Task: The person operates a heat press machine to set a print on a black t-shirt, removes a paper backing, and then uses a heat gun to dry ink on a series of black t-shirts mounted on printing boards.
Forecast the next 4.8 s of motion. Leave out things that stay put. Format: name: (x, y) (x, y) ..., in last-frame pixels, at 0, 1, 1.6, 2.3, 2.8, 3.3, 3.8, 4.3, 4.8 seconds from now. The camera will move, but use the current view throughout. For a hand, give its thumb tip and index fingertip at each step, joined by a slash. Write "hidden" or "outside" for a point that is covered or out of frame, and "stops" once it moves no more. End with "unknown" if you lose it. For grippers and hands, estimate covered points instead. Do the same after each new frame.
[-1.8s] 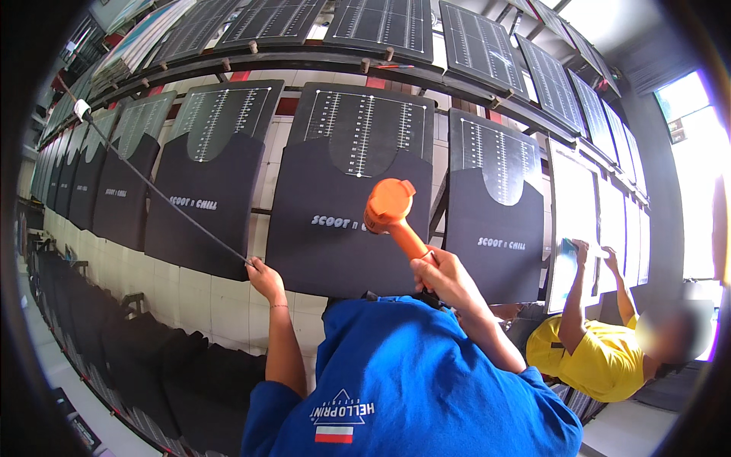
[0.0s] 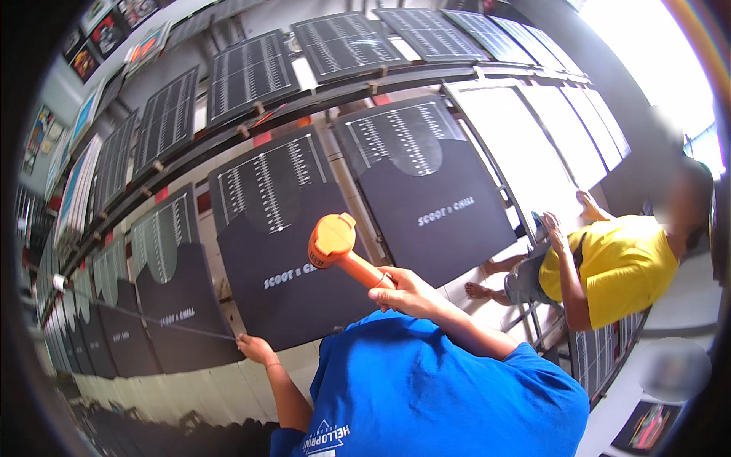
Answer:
orange heat gun: (338, 248) (483, 193) (487, 190) (505, 184) (499, 184) (493, 184) (493, 186) (478, 190) (495, 185)
gray power cord with white plug: (146, 319) (146, 317) (152, 340) (244, 300) (258, 281) (243, 293) (241, 267) (238, 291) (260, 285)
left hand: (239, 333)/(241, 336) (235, 334)/(235, 336) (240, 359)/(255, 361) (378, 303)/(387, 311) (416, 297)/(414, 304) (400, 298)/(400, 304) (389, 295)/(391, 298) (391, 301)/(392, 302) (413, 300)/(410, 301)
right hand: (367, 295)/(367, 280) (486, 226)/(484, 235) (495, 226)/(495, 233) (515, 219)/(512, 224) (509, 219)/(507, 226) (504, 217)/(502, 226) (502, 220)/(500, 227) (488, 226)/(489, 234) (512, 217)/(510, 225)

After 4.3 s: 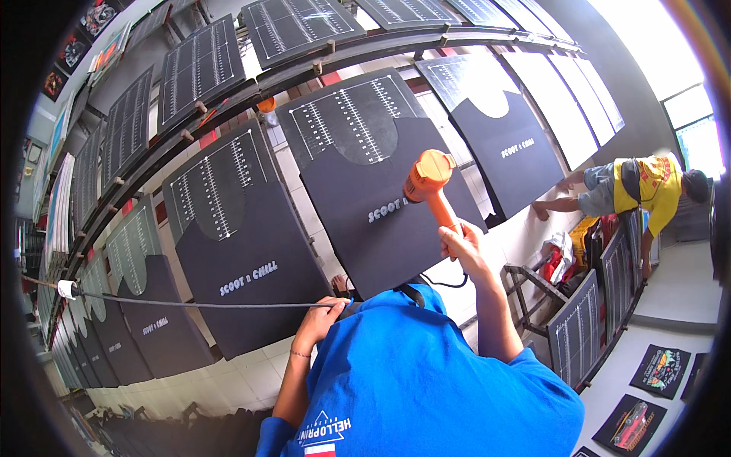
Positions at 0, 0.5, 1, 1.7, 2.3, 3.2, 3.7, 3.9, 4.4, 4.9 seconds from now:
orange heat gun: (432, 183) (455, 174) (535, 137) (536, 136) (537, 135) (545, 130) (548, 120) (550, 114) (550, 108) (552, 115)
gray power cord with white plug: (194, 305) (209, 300) (270, 285) (318, 258) (299, 264) (288, 280) (279, 243) (268, 255) (253, 276) (247, 278)
left hand: (343, 303)/(347, 302) (367, 301)/(367, 300) (392, 276)/(393, 284) (451, 248)/(446, 255) (381, 240)/(380, 238) (316, 267)/(335, 249) (330, 247)/(345, 253) (331, 253)/(346, 259) (339, 267)/(350, 271) (338, 269)/(349, 272)
right hand: (442, 226)/(445, 234) (475, 213)/(473, 221) (548, 167)/(547, 175) (552, 165)/(549, 170) (553, 166)/(549, 171) (560, 160)/(557, 164) (566, 142)/(565, 150) (569, 136)/(569, 144) (570, 125)/(572, 135) (566, 132)/(565, 142)

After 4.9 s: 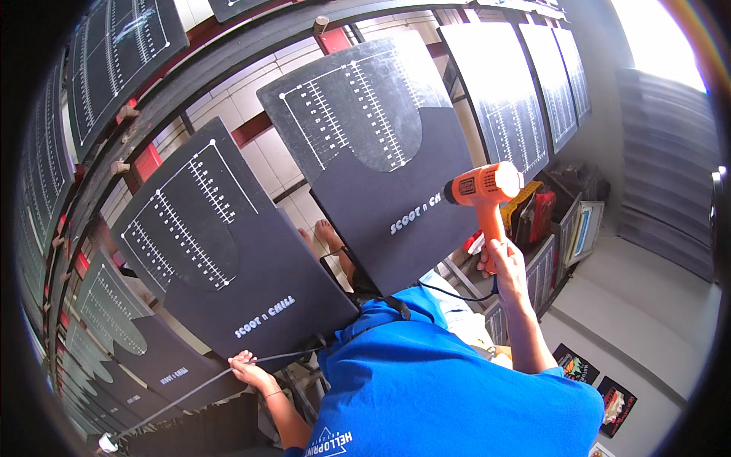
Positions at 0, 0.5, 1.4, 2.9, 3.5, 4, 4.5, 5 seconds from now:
orange heat gun: (485, 193) (491, 187) (492, 187) (490, 202) (485, 210) (478, 215) (478, 214) (469, 220)
left hand: (230, 359)/(240, 356) (229, 358)/(239, 355) (230, 359)/(238, 355) (227, 367)/(237, 361) (232, 375)/(235, 366) (228, 365)/(226, 359) stops
right hand: (494, 240)/(487, 246) (495, 230)/(487, 237) (496, 230)/(490, 242) (493, 245)/(487, 251) (487, 250)/(480, 251) (481, 253)/(475, 253) (483, 252)/(477, 252) (476, 259)/(470, 257)

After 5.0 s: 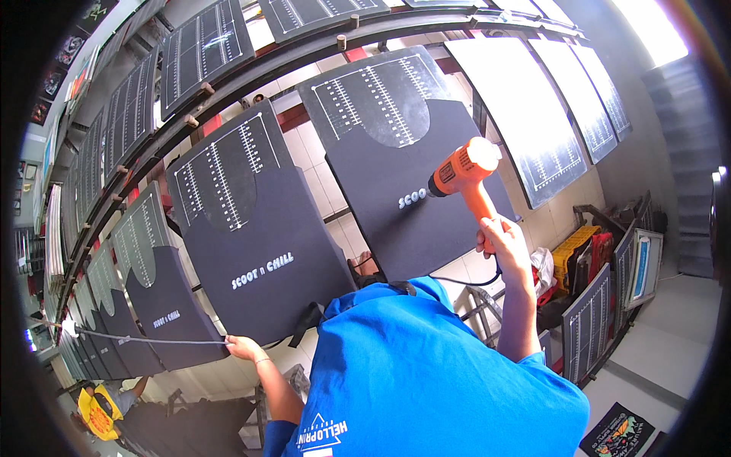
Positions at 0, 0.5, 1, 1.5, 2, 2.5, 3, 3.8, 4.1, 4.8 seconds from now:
orange heat gun: (467, 174) (463, 177) (459, 179) (446, 185) (433, 192) (430, 192) (454, 181) (494, 163) (488, 161) (411, 204)
gray power cord with white plug: (148, 340) (150, 341) (149, 340) (149, 339) (149, 338) (147, 339) (148, 339) (147, 336) (147, 332) (154, 315)
left hand: (225, 336)/(229, 336) (226, 336)/(229, 336) (226, 336)/(230, 336) (225, 336)/(231, 336) (225, 335)/(231, 337) (225, 335)/(231, 337) (225, 335)/(231, 337) (224, 334)/(231, 335) (228, 330)/(233, 330) (236, 325)/(244, 323)
right hand: (481, 220)/(478, 225) (478, 223)/(476, 228) (475, 226)/(471, 230) (464, 233)/(464, 238) (451, 243)/(451, 246) (447, 246)/(447, 246) (467, 234)/(465, 236) (501, 203)/(499, 217) (500, 200)/(499, 213) (437, 230)/(428, 202)

